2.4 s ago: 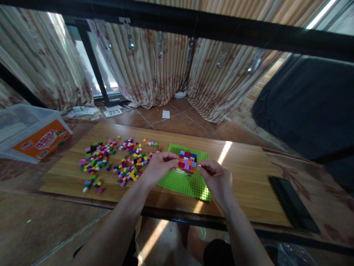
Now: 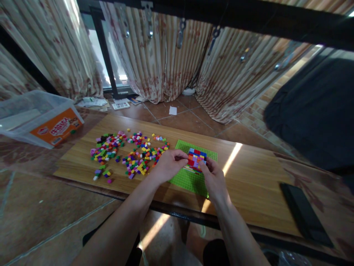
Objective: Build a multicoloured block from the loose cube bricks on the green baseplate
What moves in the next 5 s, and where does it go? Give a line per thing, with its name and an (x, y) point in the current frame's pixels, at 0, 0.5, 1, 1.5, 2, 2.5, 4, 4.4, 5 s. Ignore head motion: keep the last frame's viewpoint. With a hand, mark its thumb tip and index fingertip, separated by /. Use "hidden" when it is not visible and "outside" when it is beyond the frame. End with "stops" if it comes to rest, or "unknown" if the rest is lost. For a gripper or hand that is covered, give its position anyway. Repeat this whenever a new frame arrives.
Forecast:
small green brick: hidden hidden (196, 162) (200, 163) (213, 159) (203, 166) (202, 170) hidden hidden
left hand: (187, 163)/(190, 162) (187, 161)/(190, 160) (197, 161)/(199, 159) (202, 163)/(204, 159) (198, 156)/(200, 156) (186, 156)/(188, 156) (188, 159)/(190, 161) (181, 154)/(184, 158) (158, 152)/(165, 150)
right hand: (201, 161)/(200, 156) (199, 160)/(199, 156) (205, 163)/(205, 156) (200, 166)/(198, 162) (213, 163)/(212, 160) (203, 166)/(205, 166) (201, 162)/(203, 165) (209, 159)/(206, 166) (208, 159)/(206, 162)

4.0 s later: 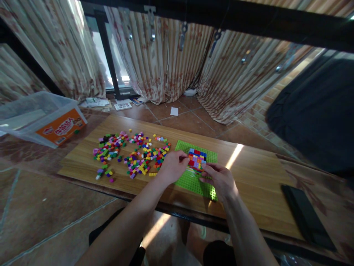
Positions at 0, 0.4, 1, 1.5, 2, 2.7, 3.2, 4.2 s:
small yellow brick: hidden hidden hidden hidden hidden (198, 161) (209, 163) (204, 166)
left hand: (188, 159)/(190, 161) (181, 154)/(185, 158) (159, 152)/(166, 150) (161, 155)/(166, 153) (160, 152)/(164, 151) (201, 160)/(201, 160) (194, 154)/(193, 157) (189, 156)/(190, 157)
right hand: (201, 163)/(204, 166) (209, 160)/(207, 166) (209, 160)/(207, 163) (208, 160)/(206, 162) (211, 159)/(209, 161) (198, 167)/(199, 159) (211, 165)/(208, 163) (205, 169)/(204, 166)

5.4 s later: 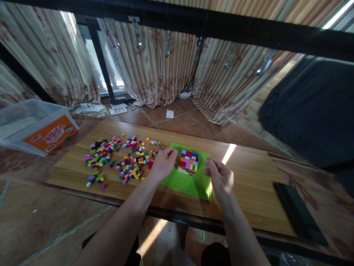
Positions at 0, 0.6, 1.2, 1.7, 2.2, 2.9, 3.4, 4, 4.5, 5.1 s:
small yellow brick: hidden hidden hidden hidden hidden hidden hidden (188, 154) (191, 159) (202, 154)
left hand: (177, 151)/(179, 156) (188, 164)/(187, 158) (168, 155)/(168, 151) (141, 156)/(146, 152) (146, 159)/(151, 157) (141, 160)/(145, 162) (167, 149)/(168, 145) (187, 154)/(186, 152) (192, 157)/(189, 159) (181, 147)/(179, 152)
right hand: (209, 160)/(207, 159) (197, 163)/(198, 156) (189, 165)/(191, 153) (187, 168)/(189, 159) (182, 170)/(186, 156) (182, 167)/(185, 155) (190, 160)/(193, 152) (189, 158)/(189, 155) (190, 160)/(186, 159) (204, 155)/(202, 150)

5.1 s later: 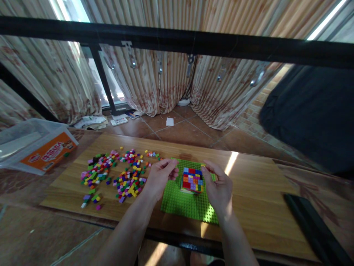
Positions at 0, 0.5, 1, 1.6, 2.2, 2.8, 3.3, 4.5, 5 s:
small yellow brick: (203, 167) (198, 168) (191, 169) (188, 170) (187, 168) hidden hidden (185, 172) (184, 172)
left hand: (180, 161)/(179, 166) (182, 170)/(182, 165) (179, 168)/(183, 165) (178, 168)/(184, 165) (177, 167)/(184, 164) (178, 168)/(183, 165) (178, 168)/(183, 165) (183, 167)/(187, 169) (181, 169)/(187, 171)
right hand: (205, 168)/(203, 163) (199, 171)/(197, 165) (192, 171)/(188, 166) (189, 171)/(186, 166) (190, 169)/(186, 166) (186, 169)/(183, 167) (186, 170)/(182, 167) (190, 167)/(186, 167) (187, 170)/(184, 168)

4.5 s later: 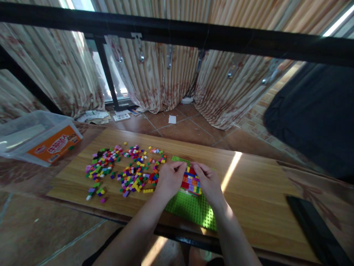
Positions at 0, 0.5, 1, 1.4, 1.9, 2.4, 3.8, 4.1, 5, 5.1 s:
long yellow brick: (148, 191) (148, 191) (148, 191) hidden hidden hidden (146, 193) (180, 168) (192, 168) (193, 168)
left hand: (187, 164)/(190, 167) (185, 167)/(191, 169) (188, 169)/(190, 167) (188, 169)/(188, 168) (188, 169)/(187, 167) (185, 166)/(186, 166) (144, 156)/(145, 163) (160, 160)/(165, 160) (188, 165)/(194, 162) (190, 165)/(195, 163)
right hand: (194, 165)/(189, 164) (191, 167)/(187, 166) (190, 168)/(186, 166) (189, 168)/(188, 168) (189, 167)/(188, 169) (200, 166)/(195, 167) (151, 193)/(145, 194) (185, 173)/(181, 169) (200, 170)/(192, 166) (200, 170)/(192, 167)

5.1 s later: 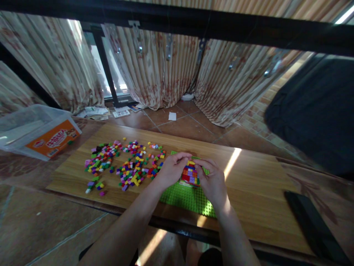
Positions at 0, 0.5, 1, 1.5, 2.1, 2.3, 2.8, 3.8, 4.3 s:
small yellow brick: hidden hidden hidden hidden hidden hidden (145, 178) (181, 163) (202, 163)
left hand: (188, 159)/(194, 158) (191, 159)/(194, 159) (191, 160)/(195, 160) (169, 145)/(172, 148) (119, 133)/(124, 134) (110, 134)/(114, 135) (108, 137)/(111, 137) (133, 159)/(139, 158) (137, 158)/(140, 161)
right hand: (198, 165)/(191, 162) (198, 164)/(191, 161) (196, 165)/(191, 161) (211, 162)/(207, 159) (149, 185)/(143, 187) (141, 187)/(138, 187) (147, 179)/(146, 180) (184, 168)/(181, 161) (205, 166)/(202, 164)

